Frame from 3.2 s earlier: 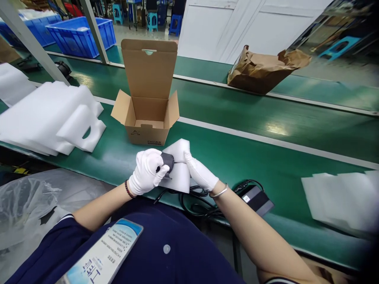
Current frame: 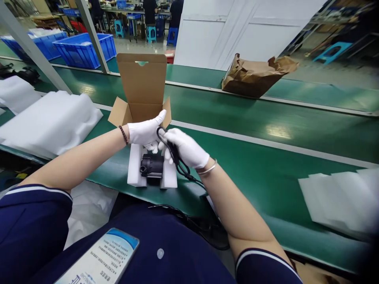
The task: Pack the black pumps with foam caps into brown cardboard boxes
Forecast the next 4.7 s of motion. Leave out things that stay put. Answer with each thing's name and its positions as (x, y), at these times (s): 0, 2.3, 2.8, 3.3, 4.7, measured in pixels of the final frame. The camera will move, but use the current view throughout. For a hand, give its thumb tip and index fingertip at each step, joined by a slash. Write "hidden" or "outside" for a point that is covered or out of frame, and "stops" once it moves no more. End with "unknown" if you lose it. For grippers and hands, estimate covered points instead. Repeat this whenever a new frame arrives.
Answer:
black pump: (152, 166) (153, 164) (140, 95) (136, 115) (136, 118)
white foam cap: (169, 172) hidden hidden (151, 107) (130, 115)
white foam cap: (136, 166) (132, 164) (120, 89) (120, 113) (108, 117)
black power adapter with cable: (213, 208) hidden hidden (171, 150) (175, 156)
left hand: (171, 112)/(167, 148) (141, 166)/(142, 150) (131, 98)/(131, 89) (123, 115)/(125, 105) (166, 163)/(173, 151)

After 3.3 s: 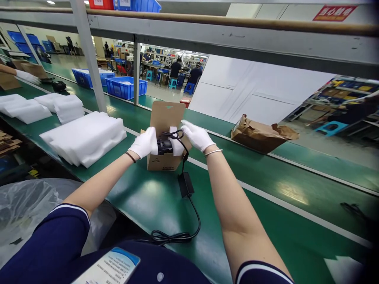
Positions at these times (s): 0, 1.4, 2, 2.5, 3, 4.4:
brown cardboard box: (165, 150) (165, 150) (165, 150) (169, 159) (168, 153) (168, 162)
white foam cap: (176, 142) (175, 151) stops
black power adapter with cable: (185, 185) (192, 192) (222, 125) (169, 149) (182, 172) (171, 162)
left hand: (150, 142)/(154, 134) (186, 197)/(193, 186) (163, 165)/(166, 151) (178, 180)/(173, 169) (177, 182)/(171, 171) (170, 158)/(179, 155)
right hand: (178, 138)/(177, 137) (201, 201)/(197, 187) (221, 131)/(219, 126) (175, 147)/(175, 145) (165, 159)/(165, 157) (176, 166)/(180, 172)

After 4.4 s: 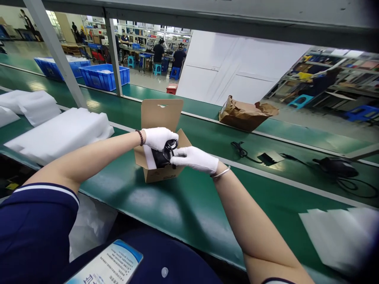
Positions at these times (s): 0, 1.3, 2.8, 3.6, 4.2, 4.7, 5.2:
brown cardboard box: (161, 158) (161, 158) (161, 146) (163, 146) (165, 144) (161, 149) (162, 148)
black power adapter with cable: (164, 154) (162, 148) (158, 144) (159, 150) (162, 143) (162, 143) hidden
left hand: (163, 150)/(171, 146) (160, 143)/(169, 140) (158, 138)/(148, 128) (163, 156)/(165, 145) (154, 163)/(165, 153) (158, 150)/(156, 136) (153, 151)/(150, 144)
right hand: (169, 158)/(174, 164) (162, 149)/(167, 148) (163, 153)/(170, 128) (162, 159)/(155, 139) (173, 146)/(169, 135) (173, 135)/(170, 135) (175, 150)/(173, 144)

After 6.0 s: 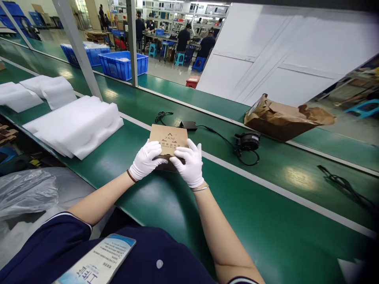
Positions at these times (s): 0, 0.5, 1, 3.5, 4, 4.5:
brown cardboard box: (168, 147) (168, 146) (175, 143) hidden (218, 128) (218, 128)
brown cardboard box: hidden hidden hidden (219, 215) (207, 217) (199, 226)
left hand: (166, 159)/(161, 154) (166, 160)/(160, 151) (168, 155)/(165, 151) (231, 151)/(212, 140) (207, 218)/(198, 197) (193, 224)/(199, 195)
right hand: (173, 155)/(174, 157) (168, 160)/(166, 156) (166, 161)/(171, 150) unknown

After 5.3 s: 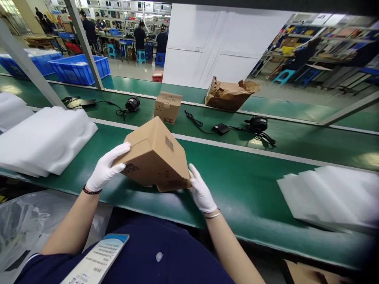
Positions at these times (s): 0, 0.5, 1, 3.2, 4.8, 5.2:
brown cardboard box: (155, 156) (145, 149) (155, 150) hidden (154, 133) (154, 133)
left hand: (127, 164)/(131, 148) (146, 150)/(149, 138) (148, 135)/(149, 137) unknown
right hand: (194, 176)/(190, 162) (187, 158)/(188, 152) (201, 153)/(200, 155) unknown

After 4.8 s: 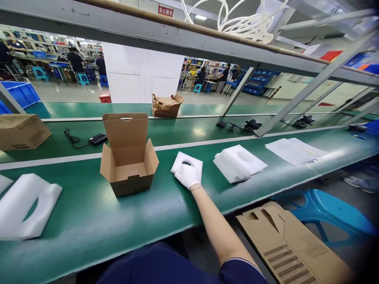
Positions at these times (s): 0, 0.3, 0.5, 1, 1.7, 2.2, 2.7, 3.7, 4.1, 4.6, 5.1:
white foam cap: (187, 166) (186, 167) (184, 166) (188, 166) (188, 166) (186, 166) (185, 166) (178, 158) (196, 161) (204, 158) (204, 158)
black power adapter with cable: (221, 125) (221, 125) (221, 125) (221, 125) (221, 125) (221, 125) (221, 125) (221, 125) (221, 125) (221, 125) (174, 123)
right hand: (178, 171)/(182, 171) (178, 168)/(183, 164) (178, 168)/(182, 164) (179, 168)/(182, 164) (179, 168)/(180, 164) (177, 166)/(179, 164) (176, 167)/(178, 164) (165, 161)/(170, 154) (185, 159)/(192, 157) (176, 131)/(177, 131) (172, 119)/(173, 128)

